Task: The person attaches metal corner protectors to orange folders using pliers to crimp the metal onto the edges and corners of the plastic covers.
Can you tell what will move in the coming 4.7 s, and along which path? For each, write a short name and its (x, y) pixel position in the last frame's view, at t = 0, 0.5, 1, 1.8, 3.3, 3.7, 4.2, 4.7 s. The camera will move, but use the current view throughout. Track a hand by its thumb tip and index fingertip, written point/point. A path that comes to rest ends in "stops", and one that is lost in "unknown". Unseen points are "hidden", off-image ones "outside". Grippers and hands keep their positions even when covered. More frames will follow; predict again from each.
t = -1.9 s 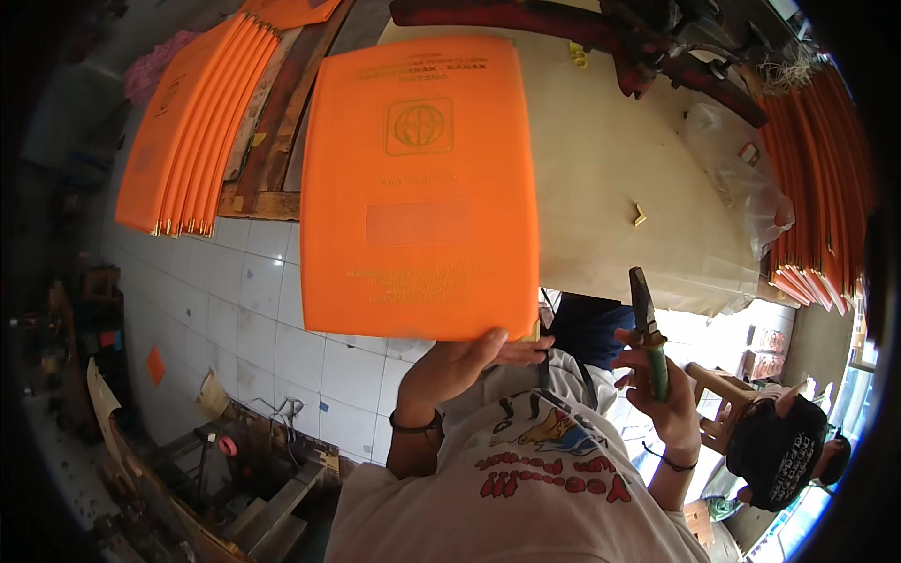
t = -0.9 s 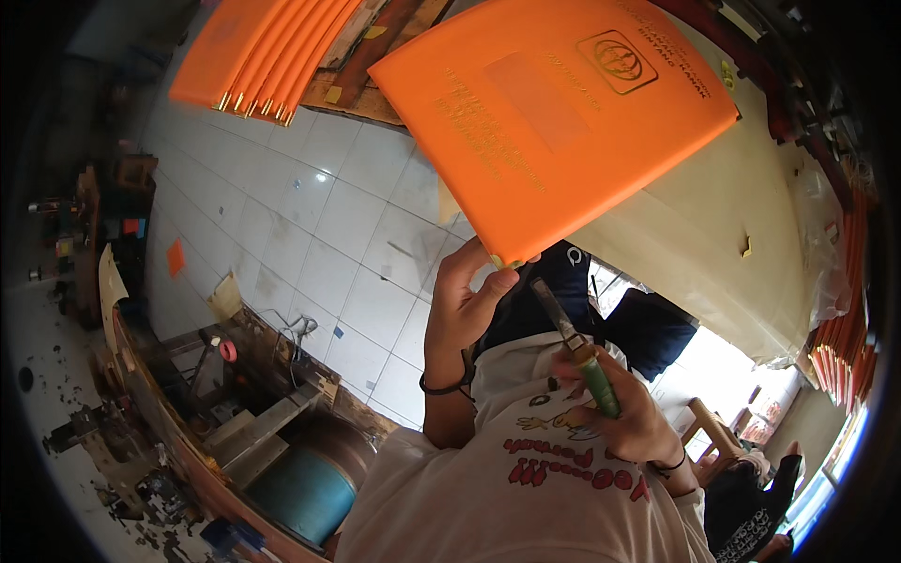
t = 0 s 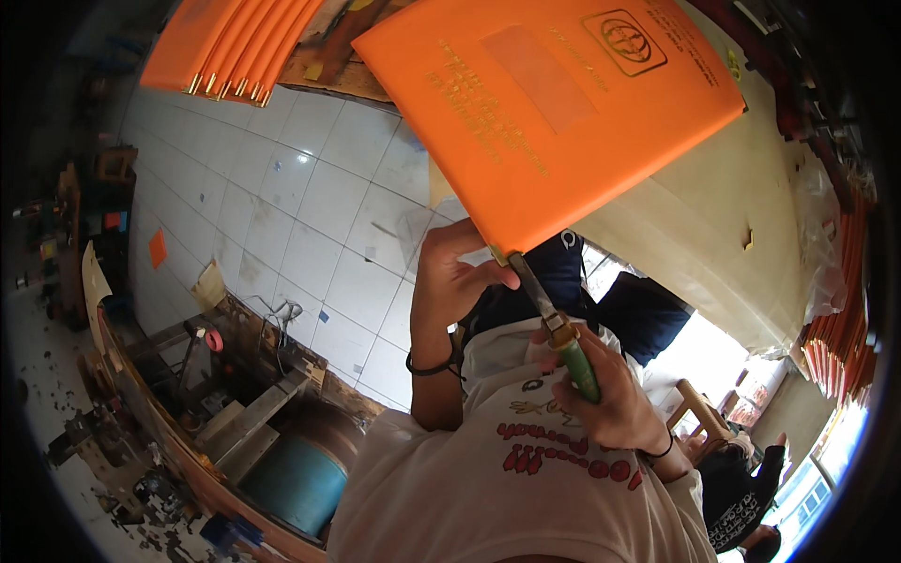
left hand: (529, 280)/(513, 240) (533, 278)/(519, 244) (533, 284)/(519, 246) (530, 283)/(520, 244) (518, 285)/(513, 250) (520, 286)/(514, 248) (513, 276)/(507, 263) (516, 276)/(508, 263)
right hand: (559, 396)/(544, 349) (553, 384)/(554, 343) (559, 376)/(562, 346) (573, 395)/(546, 356) (561, 409)/(530, 360) (563, 416)/(530, 360) (569, 419)/(532, 359) (572, 405)/(536, 354)

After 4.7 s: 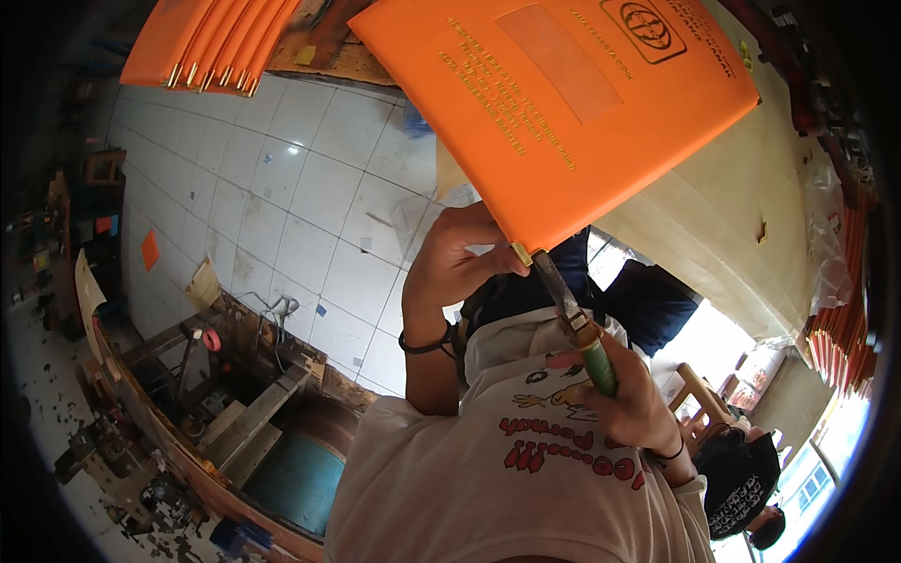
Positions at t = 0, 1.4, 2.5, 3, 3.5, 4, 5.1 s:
left hand: (532, 271)/(522, 256) (529, 275)/(528, 244) (527, 278)/(531, 238) (525, 274)/(529, 241) (520, 275)/(524, 246) (525, 272)/(525, 241) (528, 276)/(520, 230)
right hand: (589, 401)/(551, 350) (575, 376)/(583, 332) (573, 399)/(552, 362) (591, 396)/(567, 364) (589, 397)/(562, 357) (597, 376)/(599, 325) (606, 381)/(586, 351)

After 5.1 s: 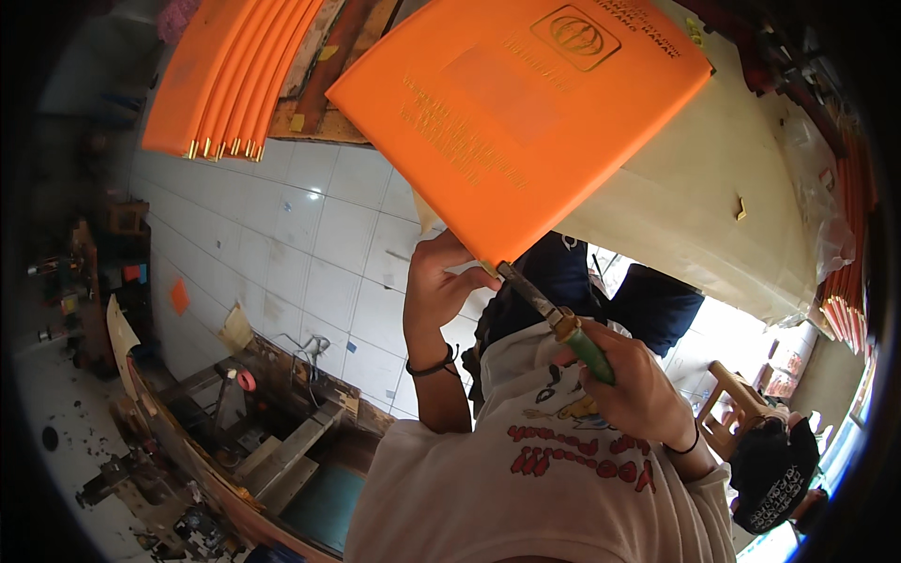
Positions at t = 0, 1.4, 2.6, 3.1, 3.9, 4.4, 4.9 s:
orange folder with gold lettering: (521, 101) (511, 79) stops
pliers with green and yellow handles: (563, 322) (792, 181) (803, 196) stops
left hand: (505, 289)/(497, 249) (442, 267)/(423, 241) (430, 270)/(412, 249) (444, 264)/(423, 245) (453, 263)/(437, 255) (471, 262)/(449, 255) (470, 266)/(448, 259)
right hand: (595, 380)/(570, 352) (775, 183)/(790, 172) (698, 83)/(700, 63) (702, 86)/(704, 70) (696, 82)/(696, 62) stops

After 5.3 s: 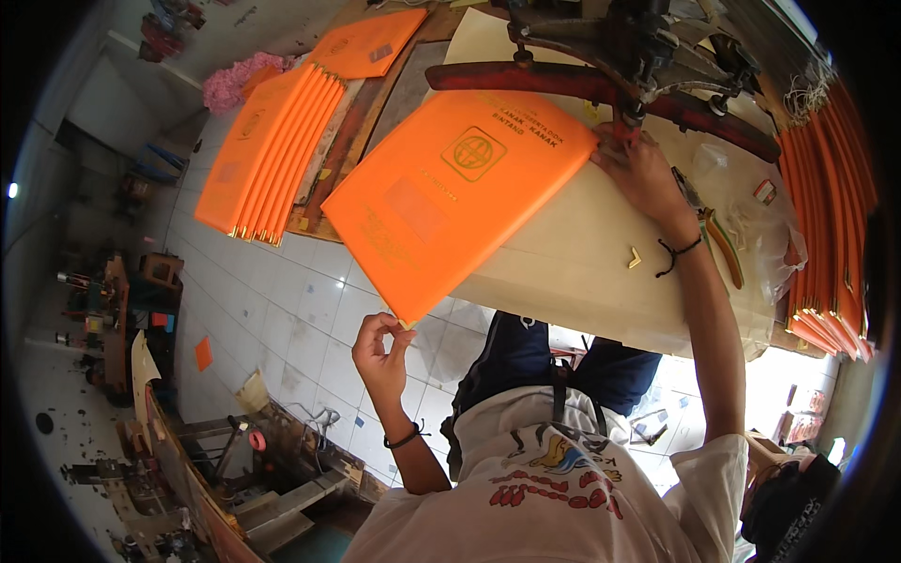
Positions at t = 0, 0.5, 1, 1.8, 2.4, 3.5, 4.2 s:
left hand: (413, 330)/(395, 321) (415, 324)/(390, 307) (426, 322)/(384, 288) (477, 289)/(473, 287) (606, 358)/(619, 272) (604, 343)/(624, 282) (537, 342)/(542, 338)
right hand: (598, 154)/(603, 132) (599, 155)/(604, 135) (613, 172)/(619, 143) unknown

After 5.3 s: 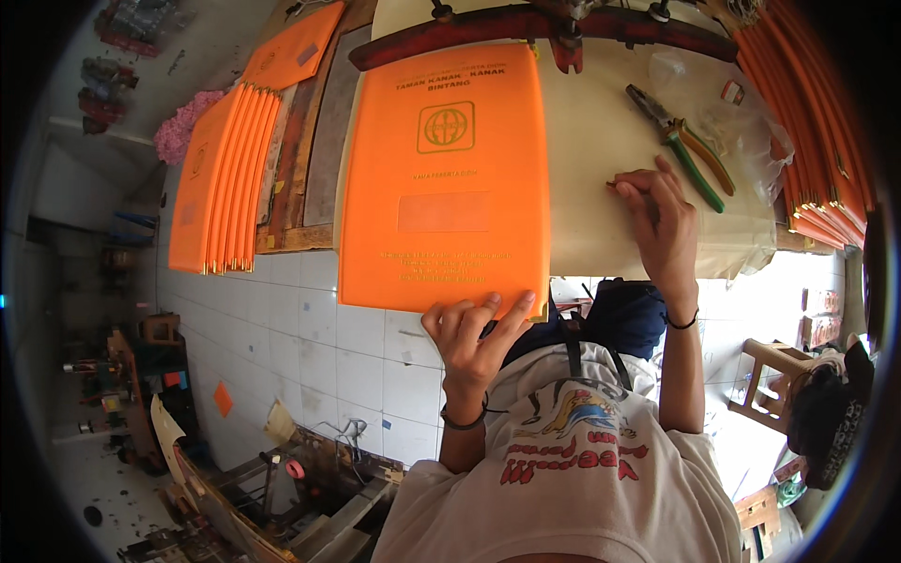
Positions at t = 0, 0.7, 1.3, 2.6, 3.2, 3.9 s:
orange folder with gold lettering: (445, 179) (425, 198) stops
gold metal corner protector: (611, 184) (611, 189) (608, 249) (548, 299) stops
left hand: (530, 324)/(526, 298) (429, 301)/(413, 268) (546, 308)/(548, 278) (512, 303)/(530, 283) (524, 301)/(530, 287) (516, 311)/(536, 290)
right hand: (624, 186)/(627, 183) (619, 194)/(624, 189) (604, 272)/(617, 253) (527, 318)/(545, 288) (525, 317)/(540, 291) (531, 313)/(544, 295)

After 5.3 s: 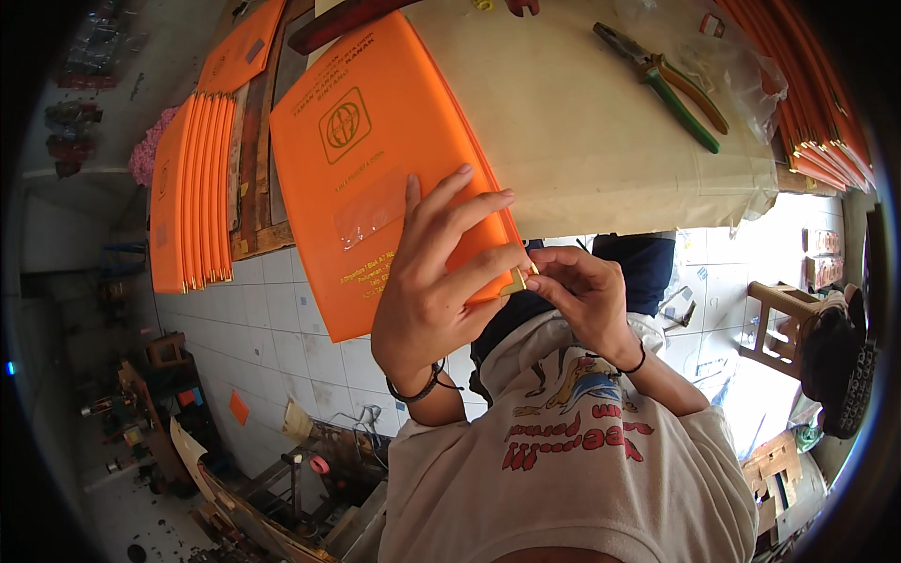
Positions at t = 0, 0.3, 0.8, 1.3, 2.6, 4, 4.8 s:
left hand: (501, 280)/(519, 258) (503, 280)/(521, 258) (504, 282)/(505, 267) (503, 285)/(515, 260) (511, 272)/(518, 250) (501, 274)/(514, 230) (494, 273)/(514, 228)

